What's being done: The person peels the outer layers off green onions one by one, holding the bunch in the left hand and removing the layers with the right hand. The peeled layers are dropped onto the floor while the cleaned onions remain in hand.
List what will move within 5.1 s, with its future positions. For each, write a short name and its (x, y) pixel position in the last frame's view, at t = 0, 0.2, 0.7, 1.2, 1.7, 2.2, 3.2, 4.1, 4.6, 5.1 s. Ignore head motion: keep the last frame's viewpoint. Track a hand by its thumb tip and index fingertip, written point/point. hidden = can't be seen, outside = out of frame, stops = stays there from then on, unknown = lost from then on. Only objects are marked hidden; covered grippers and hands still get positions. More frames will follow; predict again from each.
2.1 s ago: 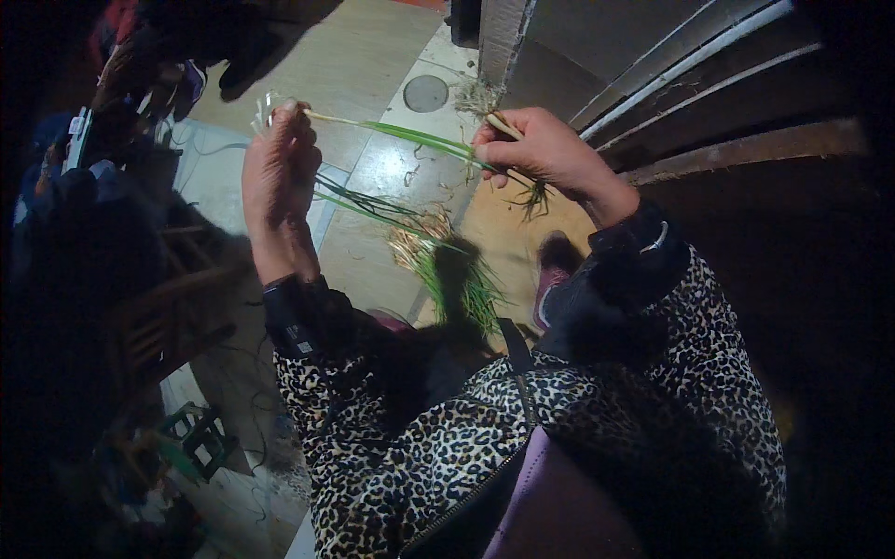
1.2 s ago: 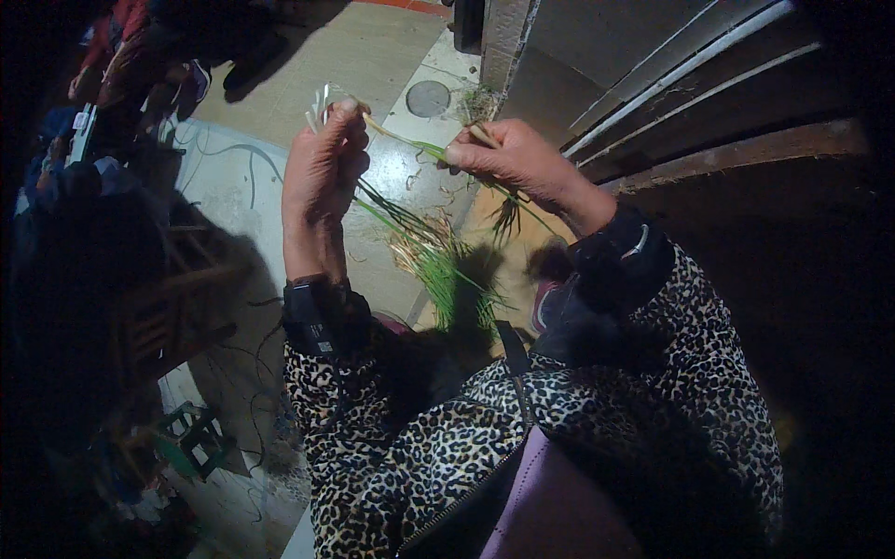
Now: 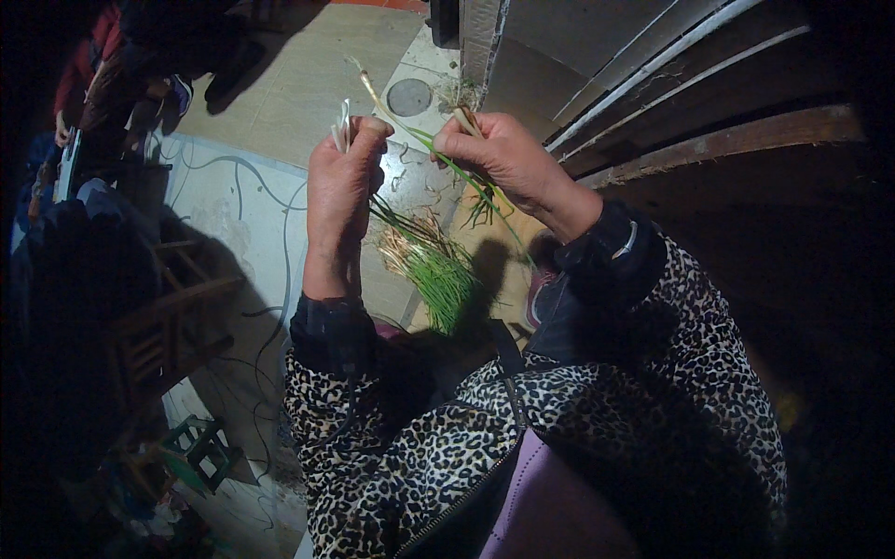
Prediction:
bunch of peeled green onions: (366, 193) (378, 196) (387, 201) (385, 197) (394, 204) (398, 224) (377, 199) (378, 199) (381, 206) (358, 195)
single green onion: (445, 157) (451, 158) (452, 162) (435, 147) (446, 156) (489, 117) (455, 185) (471, 185) (473, 187) (470, 195)
unpeeled green onion clump with roots: (474, 140) (479, 136) (477, 138) (476, 135) (484, 127) (545, 87) (469, 146) (475, 145) (475, 144) (473, 154)
left hand: (381, 122)/(386, 134) (412, 129)/(408, 142) (412, 134)/(416, 144) (418, 134)/(420, 149) (441, 155)/(436, 163) (429, 219)/(423, 226) (402, 129)/(403, 139) (400, 131)/(401, 145) (414, 143)/(414, 163) (347, 127)/(356, 141)
right hand: (438, 142)/(438, 157) (440, 141)/(445, 150) (442, 142)/(449, 158) (441, 147)/(446, 148) (446, 125)/(446, 131) (509, 71)/(509, 79) (432, 163)/(437, 173) (441, 163)/(448, 172) (445, 170)/(449, 179) (446, 189)/(448, 192)

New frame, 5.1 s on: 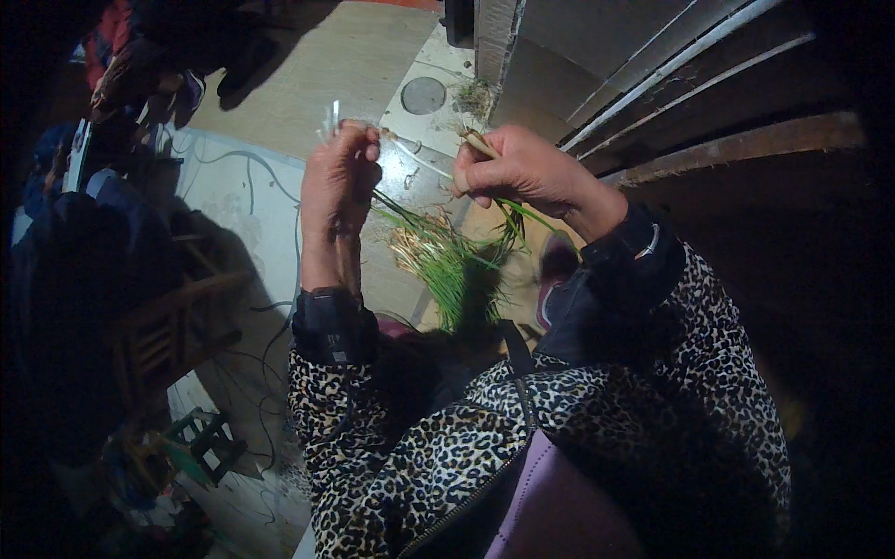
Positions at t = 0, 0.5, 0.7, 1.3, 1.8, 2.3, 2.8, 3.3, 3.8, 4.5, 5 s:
bunch of peeled green onions: (369, 190) (381, 194) (391, 194) (403, 196) (403, 194) (356, 194) (364, 209) (384, 200) (406, 199) (381, 194) (411, 183)
single green onion: (482, 193) (471, 180) (471, 186) (473, 189) (476, 190) (491, 178) (497, 168) (498, 163) (487, 181) (493, 181) hidden
unpeeled green onion clump with roots: (487, 151) (486, 144) (483, 150) (481, 140) (481, 141) (487, 141) (495, 137) (491, 135) (488, 138) (496, 123) (480, 134)
left hand: (360, 121)/(368, 136) (393, 123)/(403, 129) (406, 123)/(411, 133) (434, 129)/(433, 144) (417, 126)/(419, 145) (375, 119)/(383, 116) (411, 151)/(409, 150) (417, 144)/(414, 153) (428, 136)/(424, 150) (407, 130)/(405, 125) (413, 109)/(422, 119)
right hand: (458, 185)/(460, 189) (454, 163)/(453, 168) (451, 172)/(449, 178) (453, 152)/(450, 171) (456, 151)/(453, 173) (461, 155)/(465, 173) (469, 145)/(481, 159) (455, 136)/(459, 121) (452, 144)/(452, 149) (465, 130)/(461, 141) (447, 136)/(442, 148)

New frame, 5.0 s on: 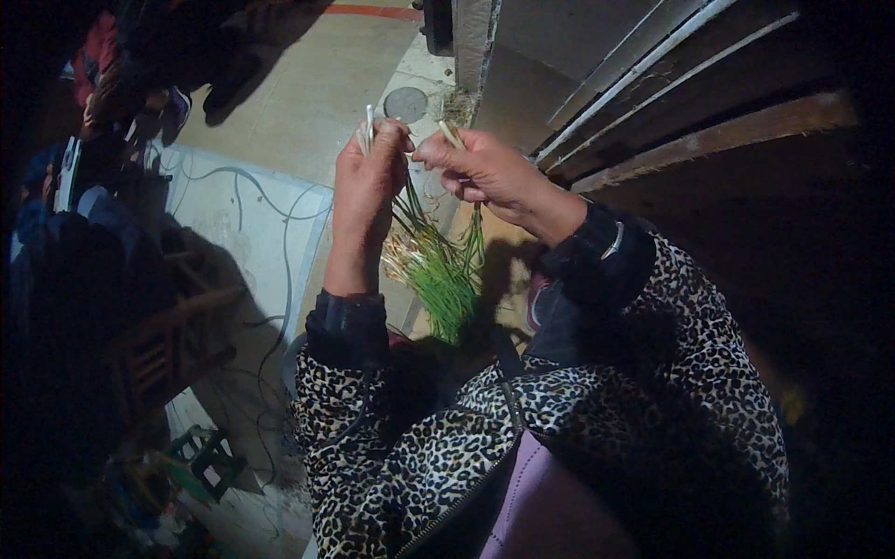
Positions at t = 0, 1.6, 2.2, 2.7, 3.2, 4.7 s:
bunch of peeled green onions: (394, 196) (349, 213) (385, 220) (389, 222) (377, 216) (368, 221)
single green onion: hidden (426, 193) (438, 195) (436, 193) (441, 196) (436, 168)
unpeeled green onion clump with roots: (459, 145) (460, 168) (458, 162) (459, 156) (478, 141) (469, 142)
left hand: (394, 125)/(402, 134) (346, 132)/(343, 152) (411, 150)/(405, 164) (415, 156)/(407, 171) (382, 145)/(381, 160) (392, 151)/(388, 165)
right hand: (427, 149)/(422, 161) (433, 184)/(436, 193) (425, 182)/(432, 184) (428, 168)/(436, 169) (436, 141)/(441, 150) (441, 164)/(441, 151)

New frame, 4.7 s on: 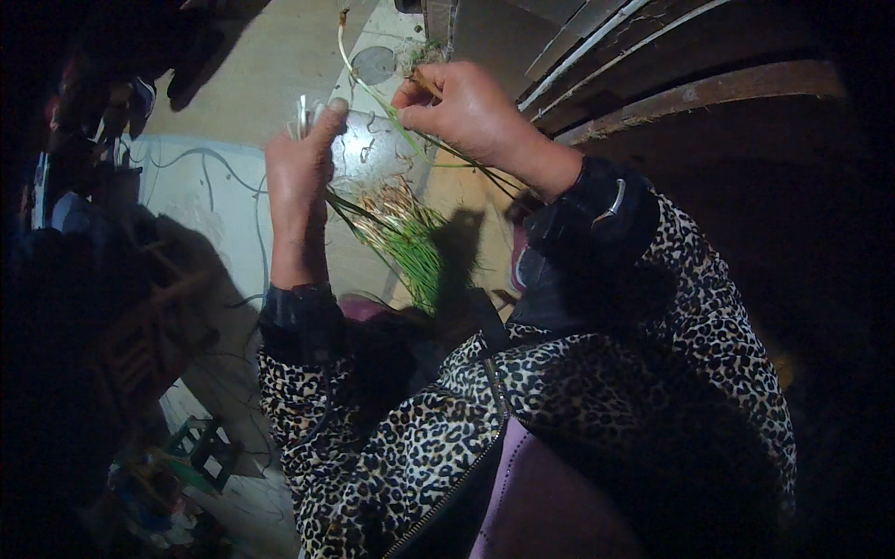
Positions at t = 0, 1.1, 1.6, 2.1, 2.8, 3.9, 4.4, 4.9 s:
bunch of peeled green onions: (324, 189) (293, 183) (336, 170) (343, 180) (341, 181) (337, 166) (339, 173) (359, 168)
single green onion: (397, 123) (415, 199) (415, 131) (407, 139) (408, 140) (427, 159) (432, 152) (428, 175)
unpeeled green onion clump with roots: (434, 92) (442, 141) (456, 91) (430, 105) (433, 108) (426, 103) (442, 87) (435, 95)
left hand: (346, 108)/(344, 125) (278, 111)/(276, 124) (329, 84)/(353, 90) (367, 98)/(363, 113) (361, 98)/(366, 109) (330, 92)/(323, 120) (357, 91)/(362, 91) (366, 92)/(367, 111)
right hand: (402, 118)/(402, 105) (436, 215)/(421, 193) (425, 140)/(414, 125) (392, 128)/(397, 139) (400, 122)/(395, 148) (382, 128)/(384, 138) (400, 95)/(399, 113) (394, 99)/(389, 119)

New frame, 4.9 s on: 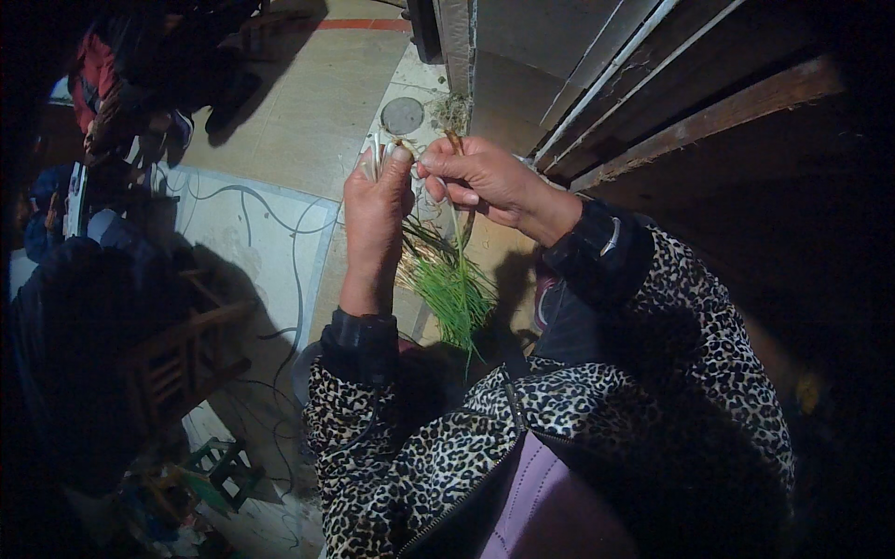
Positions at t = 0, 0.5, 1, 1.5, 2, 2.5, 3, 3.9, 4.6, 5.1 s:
bunch of peeled green onions: (397, 217) (367, 220) (376, 221) (376, 218) (376, 220) (387, 216) (366, 211) (366, 212) (400, 217) (387, 219)
single green onion: (456, 224) (471, 214) (493, 211) (498, 207) (487, 206) (487, 213) (494, 218) (379, 226) hidden hidden
unpeeled green onion clump with roots: (460, 154) (467, 153) (469, 142) (480, 139) (478, 143) (470, 147) (468, 148) (469, 151) (446, 157) (436, 153)
left hand: (402, 150)/(403, 167) (395, 155)/(392, 144) (405, 176)/(395, 176) (375, 149)/(387, 156) (392, 149)/(384, 163) (404, 144)/(410, 141) (362, 139)/(362, 146) (347, 140)/(356, 162) (444, 161)/(439, 164) (428, 175)/(425, 173)
right hand: (426, 158)/(422, 174) (432, 168)/(434, 180) (441, 166)/(449, 172) (443, 156)/(444, 164) (434, 148)/(432, 161) (431, 157)/(425, 170) (433, 158)/(431, 174) (457, 100)/(420, 124) (436, 124)/(412, 135) (433, 153)/(442, 152)

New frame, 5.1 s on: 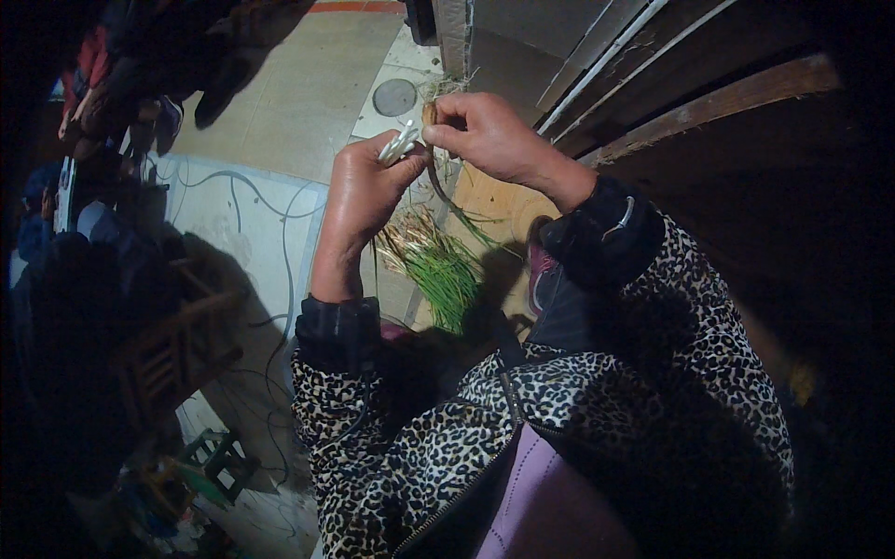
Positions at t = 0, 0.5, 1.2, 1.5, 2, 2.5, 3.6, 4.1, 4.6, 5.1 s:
bunch of peeled green onions: (378, 203) (370, 207) (383, 210) (380, 213) (368, 215) (344, 218) (365, 219) stops
unpeeled green onion clump with roots: (429, 134) (427, 140) (431, 144) (429, 146) (411, 137) (465, 115) (444, 134) (444, 136) (433, 148) (443, 134)
single green onion: hidden hidden hidden hidden hidden (425, 196) (421, 174) (424, 178) (422, 187) (422, 178)
left hand: (421, 157)/(418, 155) (420, 166)/(417, 158) (425, 171)/(420, 164) (419, 175)/(417, 171) (409, 180)/(402, 182) (360, 147)/(354, 164) (405, 161)/(408, 162) (404, 160)/(401, 168) (412, 172)/(407, 186) (396, 153)/(394, 168)
right hand: (427, 134)/(436, 133) (427, 144)/(423, 146) (430, 162)/(427, 154) (429, 167)/(422, 163) (426, 144)/(425, 141) (432, 136)/(445, 150) (420, 157)/(433, 170) (419, 167)/(423, 167) (424, 166)/(425, 154) (424, 153)/(434, 150)

